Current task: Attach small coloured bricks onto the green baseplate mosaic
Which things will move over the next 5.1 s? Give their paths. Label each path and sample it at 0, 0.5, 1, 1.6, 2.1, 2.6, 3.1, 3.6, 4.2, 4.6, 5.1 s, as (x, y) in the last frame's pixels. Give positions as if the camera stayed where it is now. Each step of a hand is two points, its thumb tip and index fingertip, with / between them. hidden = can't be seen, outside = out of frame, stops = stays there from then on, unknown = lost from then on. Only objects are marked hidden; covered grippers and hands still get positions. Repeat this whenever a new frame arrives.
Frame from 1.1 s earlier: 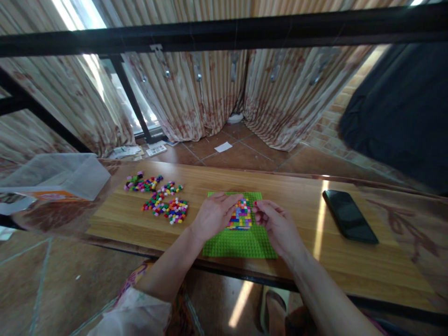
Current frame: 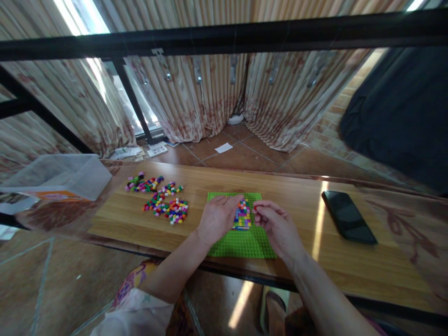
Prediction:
small red brick: (254, 207) (250, 209) (245, 210) (242, 210) hidden hidden hidden hidden hidden hidden hidden
left hand: (236, 206)/(243, 198) (228, 206)/(236, 197) (247, 213)/(250, 210) (241, 209)/(245, 212) (239, 211)/(243, 213) (238, 210)/(241, 209) (238, 213)/(243, 211) (238, 214)/(243, 211) (182, 198)/(185, 200) (183, 207)/(189, 205) (193, 203)/(196, 207)
right hand: (257, 209)/(256, 206) (251, 210)/(251, 206) (247, 211)/(247, 209) (250, 206)/(248, 209) (253, 204)/(252, 208) (255, 204)/(255, 208) (254, 206)/(253, 209) (253, 208)/(253, 210) (252, 210)/(252, 210) stops

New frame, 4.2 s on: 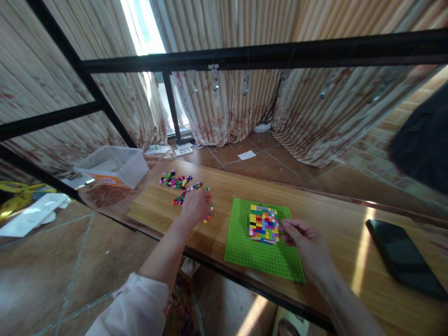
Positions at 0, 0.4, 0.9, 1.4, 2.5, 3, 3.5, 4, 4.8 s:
left hand: (209, 198)/(211, 201) (208, 207)/(213, 206) (219, 205)/(220, 209) (222, 206)/(224, 210) (264, 217)/(271, 221) (268, 221)/(269, 223) (265, 222)/(266, 224) (265, 224)/(269, 222) (212, 204)/(216, 205)

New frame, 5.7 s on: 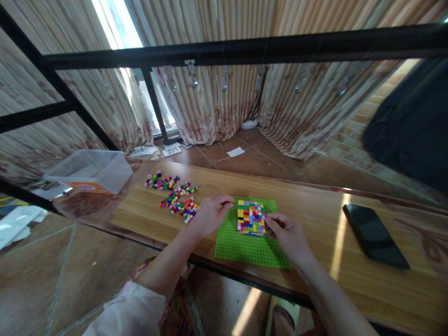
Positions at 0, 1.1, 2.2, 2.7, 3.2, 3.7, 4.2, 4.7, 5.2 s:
left hand: (231, 205)/(235, 205) (249, 210)/(250, 214) (210, 195)/(215, 195) (200, 209)/(205, 207) (210, 201)/(215, 203) (232, 204)/(240, 206) (243, 211)/(250, 205) stops

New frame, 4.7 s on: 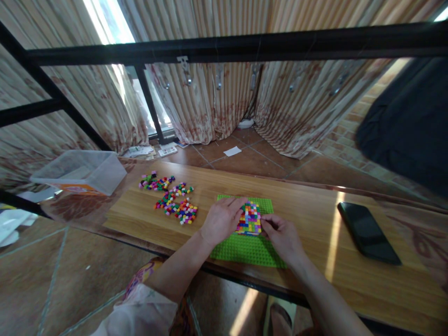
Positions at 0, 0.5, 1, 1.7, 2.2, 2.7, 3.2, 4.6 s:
left hand: (240, 210)/(248, 201) (241, 211)/(248, 204) (233, 210)/(240, 201) (180, 196)/(184, 196) (187, 200)/(191, 201) (234, 210)/(235, 211) (238, 210)/(239, 214) (239, 209)/(240, 214)

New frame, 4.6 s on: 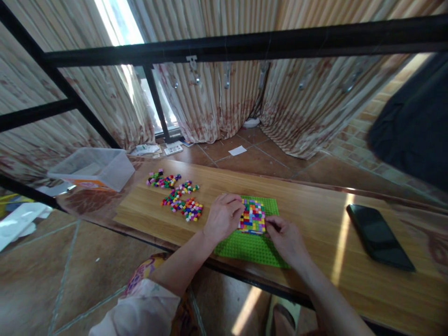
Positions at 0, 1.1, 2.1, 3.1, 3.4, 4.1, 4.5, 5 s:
small yellow brick: hidden hidden (219, 196) (240, 203) (238, 198) (241, 201) (241, 202) hidden
left hand: (244, 208)/(245, 213) (195, 196)/(196, 198) (218, 197)/(221, 199) (242, 210)/(242, 204) (237, 200)/(241, 201) (241, 205)/(242, 201) stops

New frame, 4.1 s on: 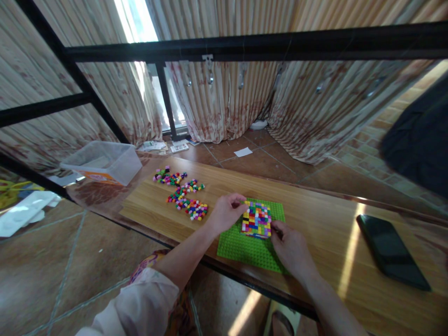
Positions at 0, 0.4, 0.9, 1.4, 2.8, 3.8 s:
left hand: (247, 206)/(247, 203) (247, 207)/(247, 204) (245, 205)/(246, 202) (250, 207)/(247, 196) (256, 210)/(251, 194) (224, 238)/(217, 217)
right hand: (272, 230)/(264, 228) (272, 230)/(265, 228) (272, 231)/(265, 229) (276, 212)/(268, 204) (265, 210)/(271, 200) (290, 266)/(280, 249)

